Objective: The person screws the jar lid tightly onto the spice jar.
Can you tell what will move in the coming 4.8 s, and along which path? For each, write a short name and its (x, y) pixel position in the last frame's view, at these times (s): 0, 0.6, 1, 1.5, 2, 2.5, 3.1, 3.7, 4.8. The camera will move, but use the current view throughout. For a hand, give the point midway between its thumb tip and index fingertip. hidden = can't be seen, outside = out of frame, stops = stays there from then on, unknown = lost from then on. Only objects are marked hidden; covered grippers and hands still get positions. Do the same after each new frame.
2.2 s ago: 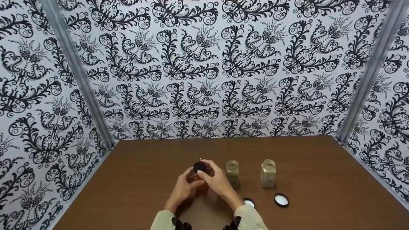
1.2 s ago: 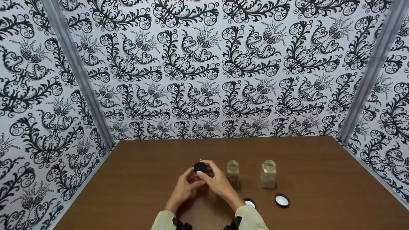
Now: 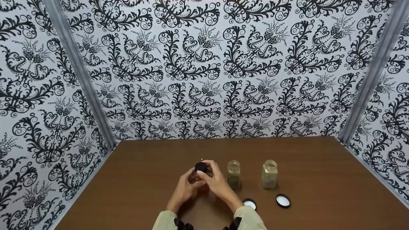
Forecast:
left hand: (205, 175) (205, 175) (202, 173) (204, 169) (211, 160) (219, 157) (231, 161) (235, 170) (237, 173)
right hand: (201, 169) (200, 169) (201, 169) (213, 155) (225, 152) (238, 155) (246, 172) (246, 193) (244, 208)

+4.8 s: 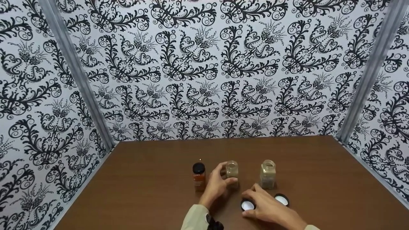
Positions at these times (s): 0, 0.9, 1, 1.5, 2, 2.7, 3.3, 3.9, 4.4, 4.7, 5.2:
black jar lid: (248, 205) (247, 199) (248, 197) (245, 182) (241, 167) (234, 159) (232, 160) (231, 164) stops
right hand: (242, 208) (246, 204) (245, 201) (242, 183) (239, 170) (235, 159) (233, 161) (232, 165) stops

